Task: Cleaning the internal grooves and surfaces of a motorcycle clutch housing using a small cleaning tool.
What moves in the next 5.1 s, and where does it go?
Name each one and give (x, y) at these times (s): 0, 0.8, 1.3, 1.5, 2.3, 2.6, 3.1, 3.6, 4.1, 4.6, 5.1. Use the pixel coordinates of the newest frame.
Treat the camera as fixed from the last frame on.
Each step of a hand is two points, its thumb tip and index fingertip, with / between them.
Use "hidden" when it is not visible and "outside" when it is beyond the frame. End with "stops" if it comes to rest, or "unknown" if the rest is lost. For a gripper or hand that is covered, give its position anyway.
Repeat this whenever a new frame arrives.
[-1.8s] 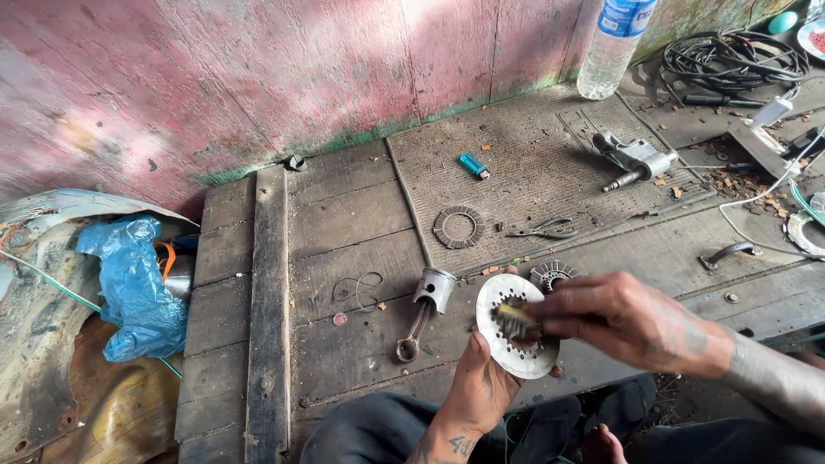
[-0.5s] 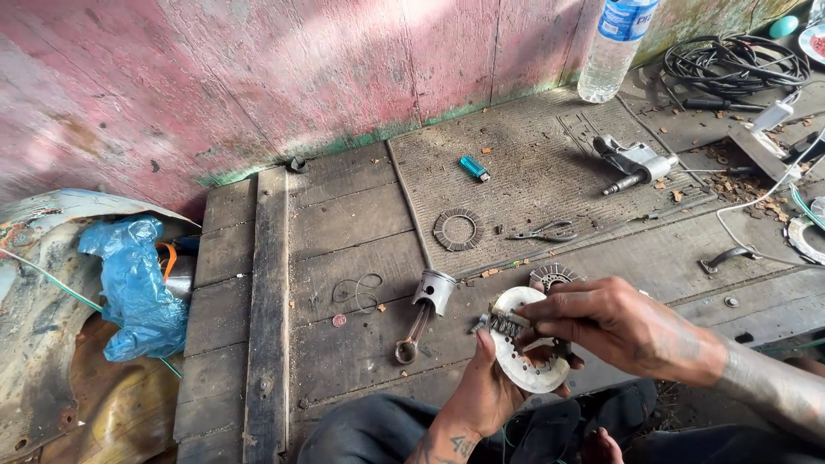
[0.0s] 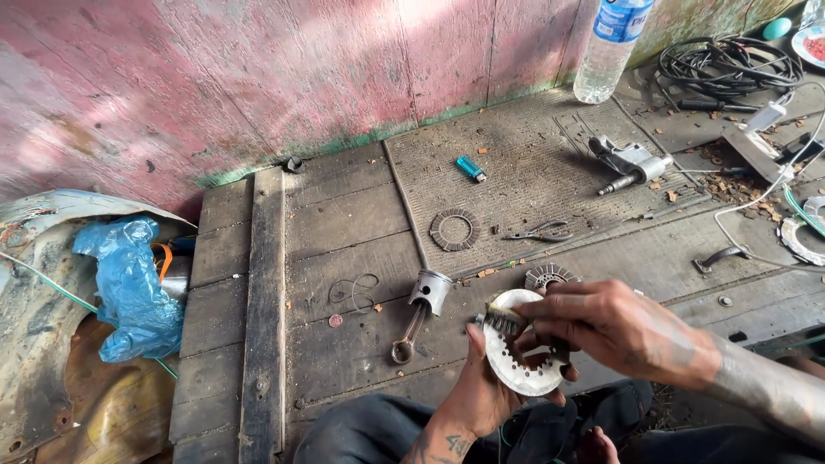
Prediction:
toothed steel clutch plate: (526, 343) (530, 343) (530, 349) (527, 344) (514, 325) (519, 330) (532, 348) (532, 347) (521, 334) (535, 356) (529, 322)
yellow-handled wire brush: (567, 325) (565, 310) (557, 314) (582, 272) (578, 271) (578, 270) (562, 288) (554, 292) (575, 262) (568, 282) (588, 325)
left hand: (464, 324)/(551, 308) (463, 320)/(555, 311) (468, 327)/(551, 313) (464, 325)/(551, 308) (504, 363)/(504, 278) (490, 350)/(526, 295) (488, 338)/(550, 313) (480, 329)/(548, 316) (467, 312)/(545, 305) (473, 334)/(562, 325) (535, 367)/(506, 271)
right hand: (552, 331)/(518, 316) (545, 309)/(519, 290) (542, 322)/(507, 303) (556, 273)/(542, 255) (552, 288)/(537, 272) (550, 291)/(537, 277) (546, 321)/(520, 309) (539, 321)/(518, 313) (550, 288)/(532, 277) (548, 298)/(520, 282) (555, 301)/(534, 286)

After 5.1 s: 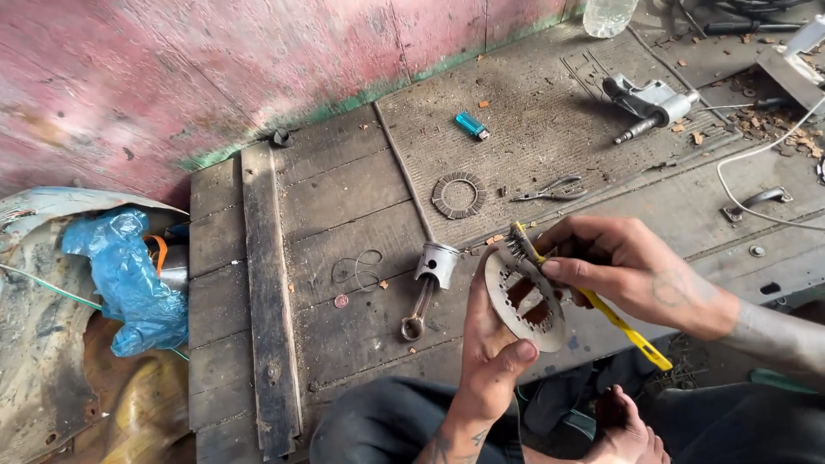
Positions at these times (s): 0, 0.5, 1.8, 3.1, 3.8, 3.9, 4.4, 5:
toothed steel clutch plate: (525, 300) (530, 303) (524, 314) (513, 307) (502, 272) (480, 266) (466, 286) (481, 269)
yellow-handled wire brush: (590, 296) (585, 304) (574, 340) (579, 297) (576, 278) (586, 253) (550, 279) (549, 280)
left hand: (532, 349)/(499, 245) (537, 355)/(516, 255) (500, 345)/(522, 305) (514, 365)/(502, 259) (479, 293)/(475, 249) (450, 281)/(455, 260) (419, 275)/(432, 273) (438, 276)/(450, 262)
right hand: (553, 273)/(531, 258) (545, 289)/(526, 271) (537, 339)/(528, 322) (531, 277)/(517, 270) (548, 258)/(533, 243) (568, 230)/(551, 213) (543, 245)/(529, 243) (524, 267)/(522, 267)

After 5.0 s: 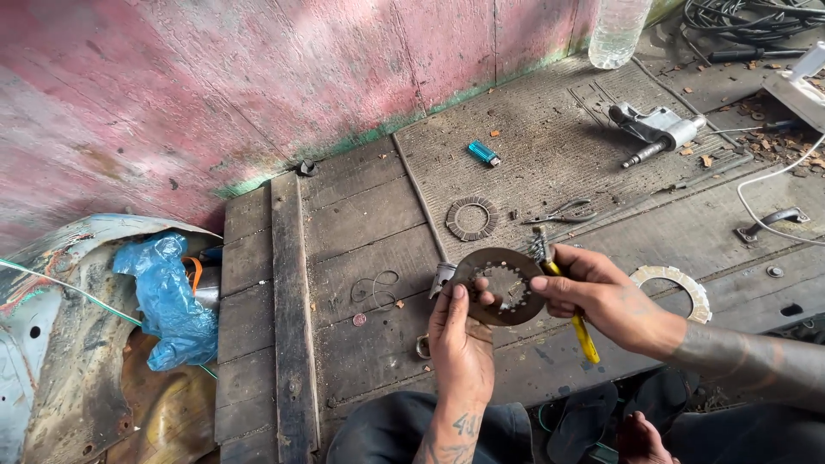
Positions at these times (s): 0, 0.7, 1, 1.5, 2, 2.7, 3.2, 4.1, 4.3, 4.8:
toothed steel clutch plate: (499, 286) (497, 306) (491, 309) (495, 314) (491, 310) (478, 305) (482, 310) (463, 312) (473, 316) (481, 333)
yellow-handled wire brush: (566, 296) (580, 308) (600, 289) (604, 282) (602, 287) (586, 313) (602, 285) (608, 301) (597, 308) (587, 324)
left hand: (457, 292)/(468, 279) (458, 323)/(490, 253) (480, 350)/(475, 253) (488, 362)/(476, 256) (485, 357)/(472, 252) (468, 346)/(462, 253) (486, 365)/(459, 254) (433, 351)/(457, 252) (444, 359)/(463, 253) (450, 377)/(482, 264)
right hand: (541, 284)/(539, 284) (558, 337)/(536, 322) (577, 292)/(558, 276) (564, 296)/(562, 289) (556, 301)/(569, 297) (549, 338)/(555, 330) (555, 300)/(555, 291) (583, 308)/(583, 300) (564, 346)/(567, 336) (555, 369)/(542, 356)

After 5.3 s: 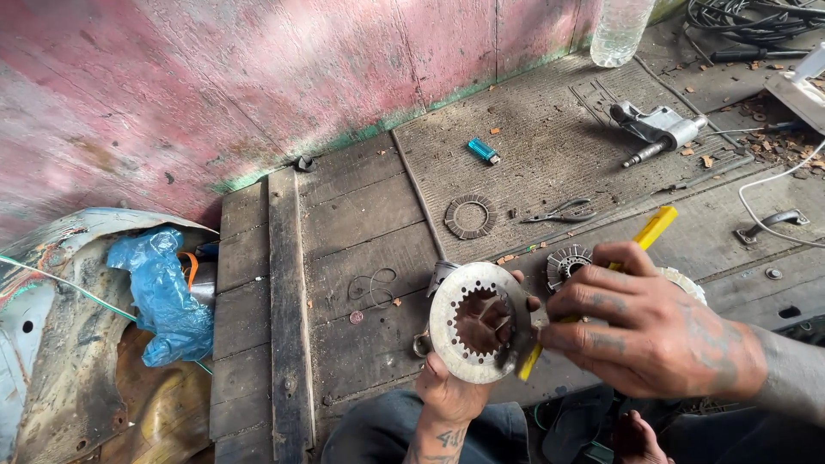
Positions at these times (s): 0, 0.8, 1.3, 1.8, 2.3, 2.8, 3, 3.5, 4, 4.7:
toothed steel clutch plate: (480, 322) (483, 325) (488, 329) (493, 329) (493, 337) (500, 336) (500, 335) (517, 337) (516, 328) (522, 336)
yellow-handled wire brush: (596, 291) (606, 277) (607, 270) (600, 274) (603, 274) (598, 275) (595, 272) (581, 264) (571, 273) (586, 258)
left hand: (436, 361)/(485, 270) (433, 357)/(490, 274) (432, 348)/(494, 285) (437, 350)/(499, 290) (432, 350)/(502, 303) (441, 350)/(506, 291) (441, 350)/(501, 288) (470, 349)/(525, 296) (473, 342)/(518, 297) (458, 328)/(540, 302)
right hand: (562, 347)/(543, 336) (561, 331)/(542, 314) (564, 323)/(551, 306) (560, 322)/(547, 308) (565, 322)/(556, 309) (564, 325)/(551, 309) (556, 318)/(542, 300) (540, 297)/(527, 276) (535, 304)/(524, 291) (545, 294)/(531, 276)

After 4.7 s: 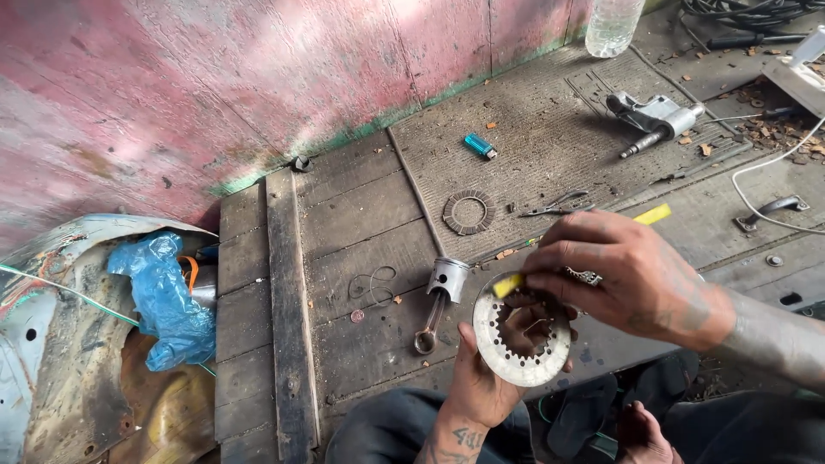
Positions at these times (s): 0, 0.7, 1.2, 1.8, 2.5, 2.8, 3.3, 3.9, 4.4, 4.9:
toothed steel clutch plate: (522, 329) (526, 334) (531, 336) (531, 335) (529, 337) (534, 338) (534, 336) (513, 314) (523, 321) (525, 324)
yellow-handled wire brush: (581, 249) (576, 259) (564, 273) (571, 250) (555, 301) (566, 275) (557, 291) (596, 228) (565, 273) (567, 278)
left hand: (458, 322)/(539, 295) (458, 314)/(556, 311) (468, 314)/(546, 302) (467, 309)/(548, 298) (474, 314)/(526, 288) (476, 310)/(537, 291) (484, 309)/(541, 294) (465, 325)/(506, 275) (480, 346)/(502, 287) (469, 315)/(529, 292)
right hand: (542, 286)/(528, 268) (540, 306)/(526, 294) (539, 329)/(523, 313) (540, 303)/(526, 282) (540, 359)/(520, 354) (541, 329)/(526, 325) (538, 353)/(514, 339) (571, 247)/(558, 230) (529, 308)/(517, 294) (535, 322)/(519, 308)

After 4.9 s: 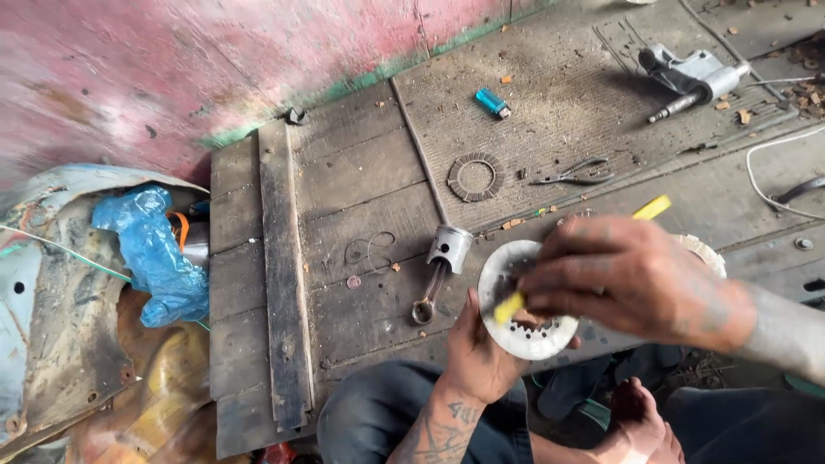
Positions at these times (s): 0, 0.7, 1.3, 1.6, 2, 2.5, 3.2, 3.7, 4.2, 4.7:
toothed steel clutch plate: (528, 300) (528, 302) (515, 296) (510, 294) (520, 295) (514, 296) (507, 298) (506, 307) (521, 308) (527, 305)
yellow-handled wire brush: (581, 256) (596, 205) (644, 157) (605, 215) (577, 249) (575, 255) (563, 262) (596, 201) (592, 209) (590, 213)
left hand: (470, 289)/(535, 266) (466, 277)/(547, 259) (461, 308)/(503, 265) (480, 328)/(500, 242) (484, 322)/(506, 251) (477, 321)/(506, 245) (455, 306)/(502, 292) (447, 317)/(509, 259) (476, 305)/(527, 261) (471, 295)/(541, 267)
right hand: (542, 303)/(525, 287) (553, 252)/(536, 236) (589, 178)/(582, 163) (551, 241)/(542, 223) (534, 283)/(515, 268) (535, 276)/(521, 269) (528, 280)/(510, 263) (557, 237)/(557, 222) (549, 260)/(536, 243) (543, 267)/(534, 254)

